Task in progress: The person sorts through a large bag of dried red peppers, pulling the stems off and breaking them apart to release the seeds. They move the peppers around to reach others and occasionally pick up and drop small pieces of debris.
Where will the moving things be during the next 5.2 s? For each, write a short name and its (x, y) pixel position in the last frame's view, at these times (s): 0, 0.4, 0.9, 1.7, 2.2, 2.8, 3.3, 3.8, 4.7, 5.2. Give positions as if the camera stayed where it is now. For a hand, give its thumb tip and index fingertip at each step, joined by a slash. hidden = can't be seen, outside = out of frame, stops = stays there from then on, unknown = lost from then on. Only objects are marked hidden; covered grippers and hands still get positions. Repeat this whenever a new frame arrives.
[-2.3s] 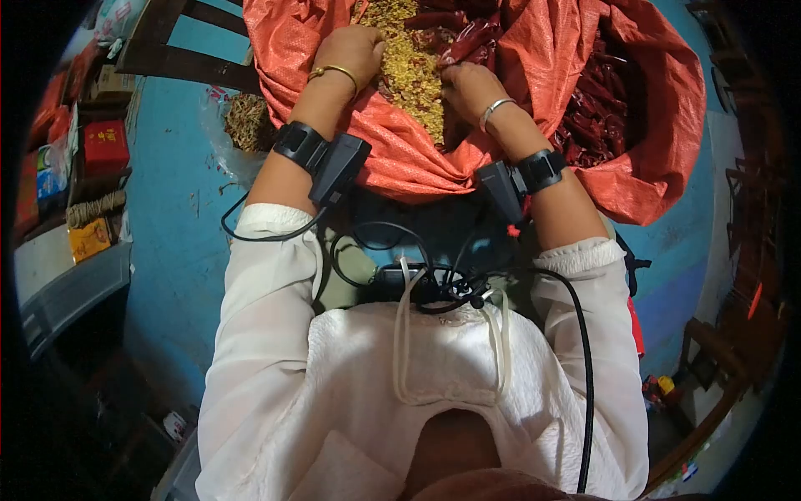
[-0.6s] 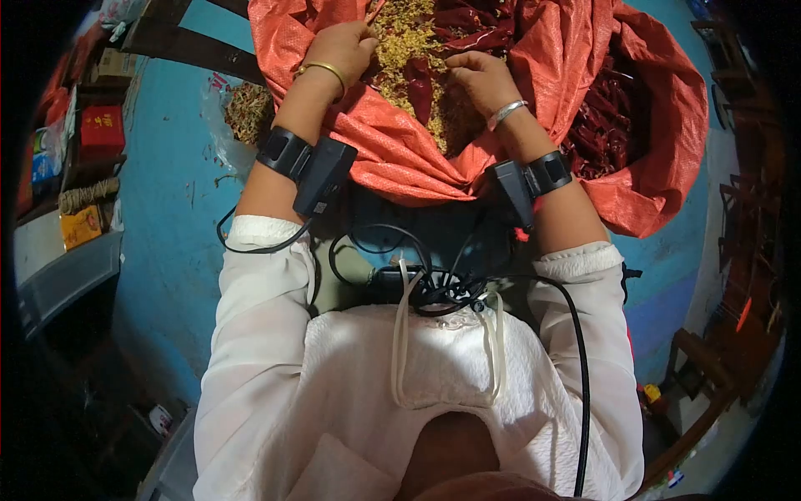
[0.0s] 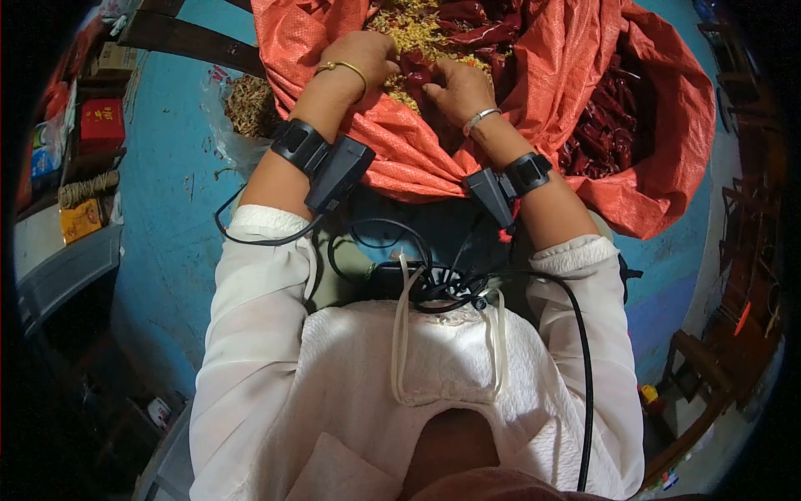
large orange woven sack: (419, 103) (419, 103) (410, 98) (396, 106) (396, 105) (405, 98) (410, 93) (409, 95) (419, 101) (419, 101)
dried red pepper: (416, 73) (438, 47) (431, 53) hidden hidden hidden hidden hidden hidden hidden
left hand: (387, 63)/(385, 47) (423, 54)/(419, 40) (345, 45)/(341, 34) (309, 71)/(298, 68) (317, 69)/(300, 64) (319, 69)/(309, 62) (310, 62)/(311, 59) (311, 65)/(310, 60) (351, 74)/(351, 69) (397, 54)/(403, 47)
right hand: (426, 87)/(437, 74) (444, 62)/(451, 49) (455, 35)/(458, 24) (390, 116)/(369, 92) (375, 131)/(366, 128) (355, 105)/(343, 98) (415, 83)/(406, 73) (364, 91)/(351, 81) (430, 48)/(426, 38) (465, 72)/(464, 64)

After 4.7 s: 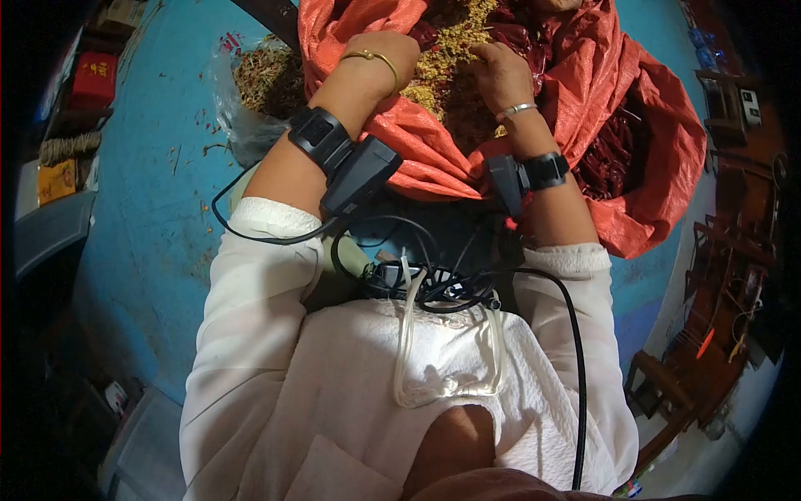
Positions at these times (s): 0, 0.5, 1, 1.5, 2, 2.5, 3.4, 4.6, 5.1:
left hand: (398, 66)/(396, 62) (440, 58)/(444, 53) (441, 47)/(432, 52) (408, 12)/(411, 12) (406, 40)/(403, 29) (429, 73)/(417, 62) (430, 71)/(429, 58) (483, 26)/(479, 29) (478, 31)/(478, 33)
right hand: (477, 61)/(475, 50) (508, 90)/(508, 83) (508, 91)/(508, 84) (500, 93)/(504, 85) (485, 95)/(489, 86) (483, 119)/(483, 107) (481, 114)/(485, 108) (489, 98)/(490, 86) (509, 71)/(521, 49)

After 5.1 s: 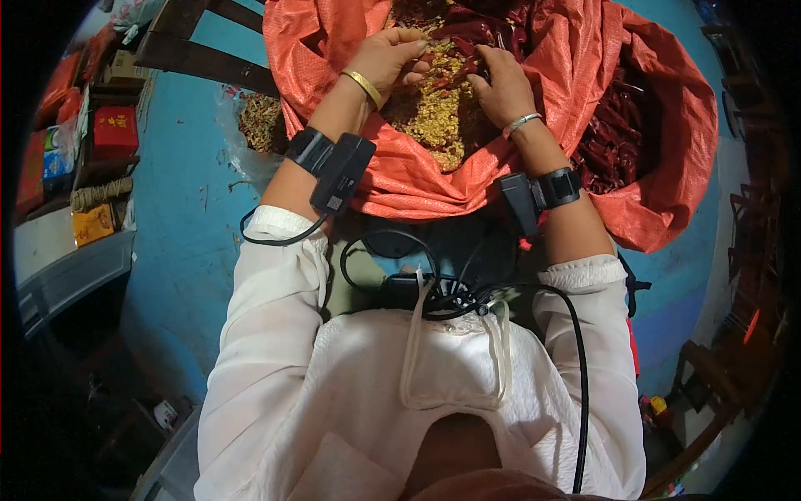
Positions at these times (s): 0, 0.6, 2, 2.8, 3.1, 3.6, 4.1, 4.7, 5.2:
left hand: (422, 41)/(427, 42) (438, 38)/(432, 30) (431, 15)/(437, 17) (405, 3)/(407, 8) (434, 21)/(426, 11) (430, 33)/(421, 28) (421, 12)/(424, 16) (433, 19)/(422, 9) (425, 12)/(426, 22)
right hand: (473, 71)/(480, 45) (470, 83)/(471, 53) (478, 61)/(479, 58) (478, 61)/(476, 56) (476, 58)/(481, 33) (459, 85)/(452, 72) (467, 55)/(460, 46) (475, 52)/(468, 48) (473, 51)/(466, 47)

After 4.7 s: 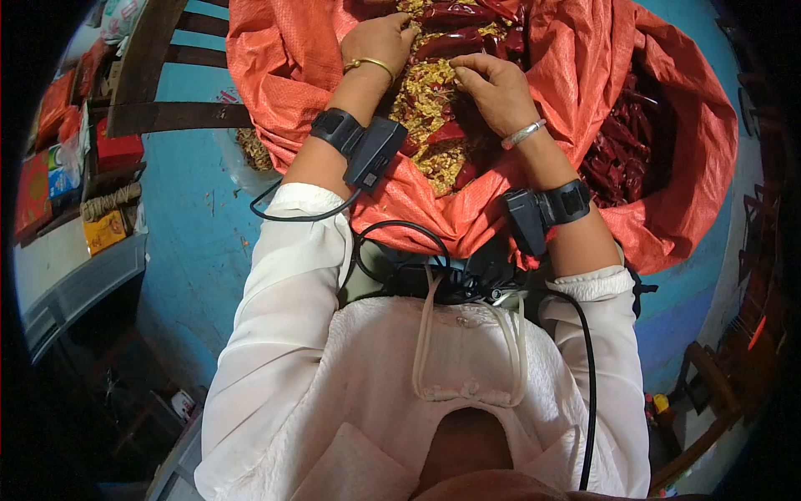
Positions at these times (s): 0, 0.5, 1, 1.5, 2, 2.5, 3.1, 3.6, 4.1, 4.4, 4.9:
left hand: (415, 30)/(404, 17) (401, 26)/(406, 36) (352, 37)/(363, 43) (217, 134)/(222, 143) (376, 69)/(373, 55) (406, 32)/(401, 7) (371, 56)/(388, 36) (387, 38)/(387, 26) (391, 51)/(390, 45) (385, 85)/(383, 77) (374, 106)/(376, 94)
right hand: (459, 71)/(453, 63) (457, 69)/(451, 64) (452, 79)/(447, 68) (452, 107)/(451, 94) (461, 115)/(455, 100) (460, 115)/(455, 102) (461, 112)/(458, 102) (465, 118)/(461, 108) (453, 124)/(445, 104) (456, 98)/(455, 86) (475, 128)/(464, 112)

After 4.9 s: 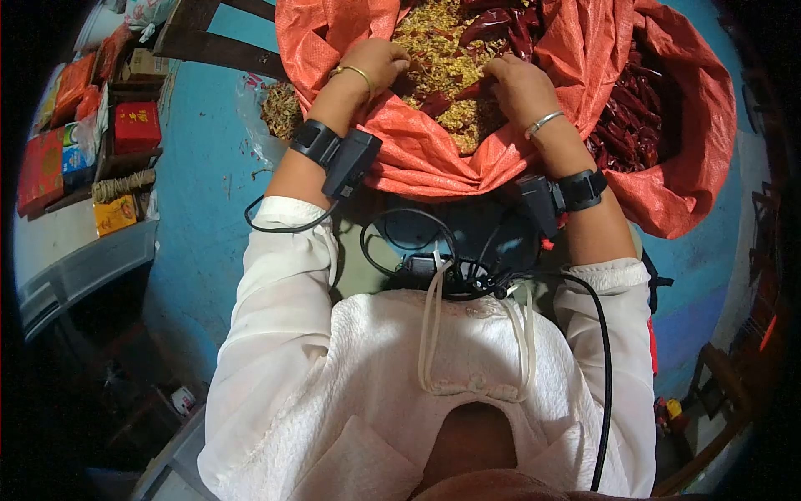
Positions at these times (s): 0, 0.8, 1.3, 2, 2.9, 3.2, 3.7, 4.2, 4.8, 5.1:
broad dried red pepper: (468, 93) (468, 93) (468, 93) (468, 93) (466, 68) (476, 65) (472, 65) (610, 52) hidden hidden
left hand: (406, 65)/(408, 57) (418, 23)/(415, 17) (392, 17)/(385, 14) (414, 23)/(406, 19) (409, 16)/(417, 14) (285, 49)/(292, 41) (394, 52)/(392, 38) (420, 43)/(412, 36) (390, 31)/(393, 18) (281, 60)/(289, 49)
right hand: (501, 85)/(490, 70) (477, 73)/(475, 60) (484, 72)/(481, 61) (481, 74)/(480, 65) (479, 69)/(480, 63) (490, 62)/(485, 51) (485, 65)/(478, 48) (620, 46)/(618, 25) (508, 75)/(508, 66) (506, 71)/(503, 66)

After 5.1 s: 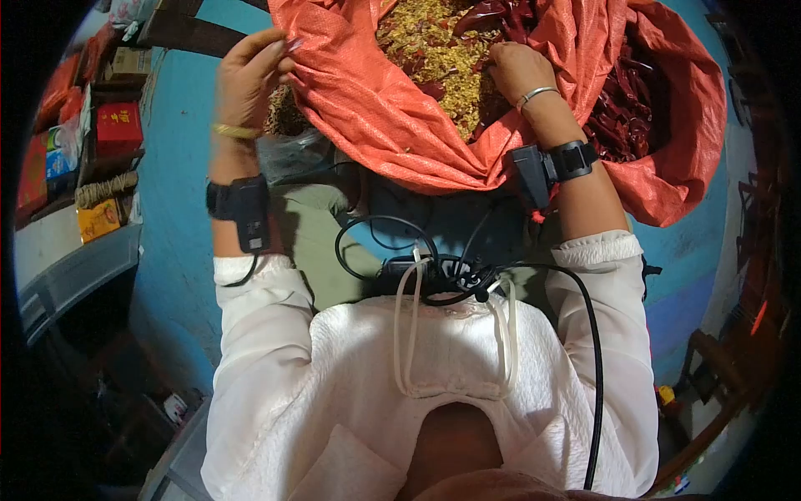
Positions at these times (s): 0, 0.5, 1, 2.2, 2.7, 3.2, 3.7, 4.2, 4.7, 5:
small pepper stem: hidden hidden hidden (456, 53) (423, 16) hidden hidden hidden hidden hidden
long dried red pepper: hidden hidden hidden hidden (481, 18) (481, 18) (481, 18) (481, 18) (469, 15) (467, 43)
left hand: (278, 45)/(286, 34) (230, 77)/(229, 71) (326, 37)/(323, 35) (456, 44)/(463, 45) (417, 13)/(422, 15) (274, 75)/(271, 79) (448, 68)/(450, 53) (405, 37)/(403, 28) (419, 50)/(427, 38) (431, 50)/(437, 39)
right hand: (503, 63)/(499, 58) (500, 64)/(499, 61) (500, 44)/(499, 44) (461, 50)/(456, 33) (516, 26)/(511, 16) (503, 45)/(494, 35) (497, 76)/(493, 61) (468, 54)/(459, 45) (488, 36)/(486, 21) (469, 63)/(473, 58)

